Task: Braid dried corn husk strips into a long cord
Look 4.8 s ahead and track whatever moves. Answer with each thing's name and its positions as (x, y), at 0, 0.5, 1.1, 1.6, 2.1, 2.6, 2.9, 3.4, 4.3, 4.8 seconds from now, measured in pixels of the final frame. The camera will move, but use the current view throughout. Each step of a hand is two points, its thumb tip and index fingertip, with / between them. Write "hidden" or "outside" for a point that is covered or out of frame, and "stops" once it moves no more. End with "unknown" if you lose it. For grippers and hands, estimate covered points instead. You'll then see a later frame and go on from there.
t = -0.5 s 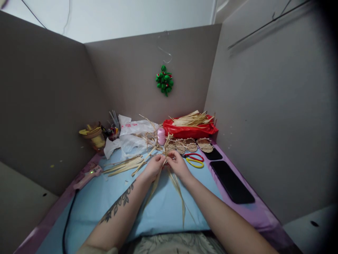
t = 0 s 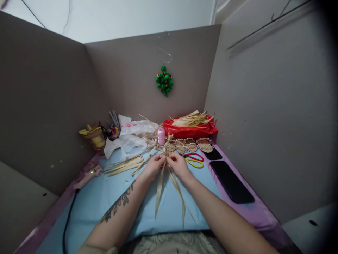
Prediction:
left hand: (168, 157)/(165, 161) (167, 157)/(166, 162) (169, 160)/(171, 164) (170, 161)/(174, 157) (170, 159)/(168, 165) (169, 159)/(168, 163) (169, 157)/(168, 163) (164, 152)/(161, 158) (164, 154)/(162, 160) (171, 159)/(168, 166)
right hand: (166, 158)/(168, 161) (166, 158)/(168, 161) (171, 157)/(171, 161) (172, 155)/(175, 160) (172, 158)/(172, 160) (171, 159)/(171, 161) (171, 157)/(171, 159) (176, 154)/(174, 156) (191, 146)/(191, 144) (172, 163)/(171, 161)

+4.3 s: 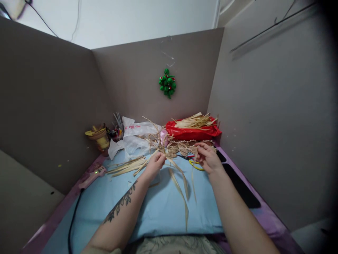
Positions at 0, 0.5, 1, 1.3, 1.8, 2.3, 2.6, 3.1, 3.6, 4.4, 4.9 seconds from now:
braided corn husk cord: (166, 155) (173, 161) (171, 159) (171, 160) (172, 161) (170, 159) (171, 160) (168, 160) (169, 159) (169, 161) (175, 158)
left hand: (167, 155)/(165, 161) (174, 161)/(171, 167) (169, 159)/(168, 165) (169, 160)/(168, 165) (169, 161)/(168, 166) (168, 159)/(167, 165) (169, 160)/(168, 166) (169, 159)/(168, 164) (169, 159)/(169, 164) (169, 161)/(167, 166) (174, 167)/(178, 164)
right hand: (194, 148)/(195, 146) (174, 164)/(174, 162) (173, 160)/(173, 159) (175, 160)/(175, 162) (174, 161)/(175, 160) (174, 157)/(174, 157) (175, 162)/(175, 163) (168, 167)/(166, 168) (168, 161)/(170, 162) (172, 162)/(173, 165) (174, 157)/(175, 160)

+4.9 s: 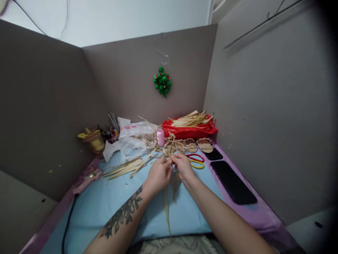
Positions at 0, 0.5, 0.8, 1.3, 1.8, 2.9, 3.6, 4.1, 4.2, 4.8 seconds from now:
braided corn husk cord: (171, 158) (168, 158) (167, 158) (167, 159) (164, 160) (166, 159) (172, 157) (169, 159) stops
left hand: (171, 167)/(174, 164) (169, 164)/(171, 163) (166, 161)/(167, 163) (166, 160)/(164, 166) (165, 157)/(164, 163) (165, 160)/(166, 164) (176, 170)/(176, 163) (168, 161)/(169, 163) (167, 161)/(168, 165) (166, 159)/(165, 164)
right hand: (171, 157)/(172, 160) (168, 157)/(170, 162) (168, 158)/(169, 162) (168, 160)/(169, 163) (165, 164)/(161, 164) (167, 160)/(170, 164) (172, 155)/(175, 160) (168, 158)/(170, 162) (168, 158)/(169, 162) (167, 162)/(167, 163)

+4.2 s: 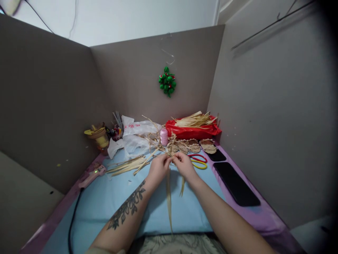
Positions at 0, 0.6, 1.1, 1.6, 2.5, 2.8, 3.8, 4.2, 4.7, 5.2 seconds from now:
left hand: (171, 159)/(171, 164) (169, 158)/(168, 162) (169, 154)/(168, 159) (169, 158)/(171, 159) (173, 166)/(178, 162) (172, 159)/(174, 160) (168, 157)/(168, 162) (168, 154)/(166, 159) (170, 157)/(169, 163) (169, 156)/(168, 160)
right hand: (172, 157)/(173, 161) (170, 160)/(170, 162) (171, 158)/(171, 152) (172, 158)/(173, 161) (174, 155)/(177, 159) (171, 158)/(173, 160) (169, 161)/(169, 163) (173, 157)/(170, 156) (171, 161)/(170, 164) (170, 159)/(170, 157)

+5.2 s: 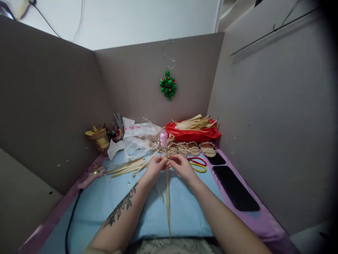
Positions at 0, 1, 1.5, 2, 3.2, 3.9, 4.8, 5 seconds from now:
large dark smartphone: (236, 188) (236, 188) (236, 188) (236, 188) (236, 188) (230, 183) (233, 186) (233, 181)
left hand: (169, 158)/(167, 163) (169, 163)/(171, 167) (172, 167)/(179, 164) (172, 164)/(173, 166) (164, 154)/(163, 158) stops
right hand: (170, 161)/(170, 159) (173, 162)/(171, 164) (175, 156)/(176, 159) (171, 159)/(173, 162) (167, 163)/(165, 156) (228, 187)/(240, 180) (225, 180)/(235, 161) (229, 175)/(225, 161)

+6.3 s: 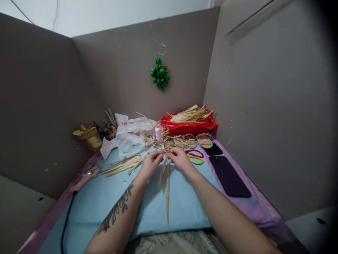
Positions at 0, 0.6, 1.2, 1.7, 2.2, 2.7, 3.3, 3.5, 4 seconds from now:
left hand: (163, 155)/(164, 158) (167, 158)/(170, 160) (166, 157)/(167, 158) (165, 155)/(164, 160) (160, 151)/(160, 155) (165, 154)/(164, 159) (166, 156)/(166, 159) (169, 159)/(172, 160) (166, 156)/(167, 152)
right hand: (167, 154)/(169, 157) (169, 152)/(170, 156) (167, 154)/(166, 156) (166, 154)/(167, 156) (162, 158)/(159, 155) (165, 156)/(167, 159) (169, 155)/(168, 158) stops

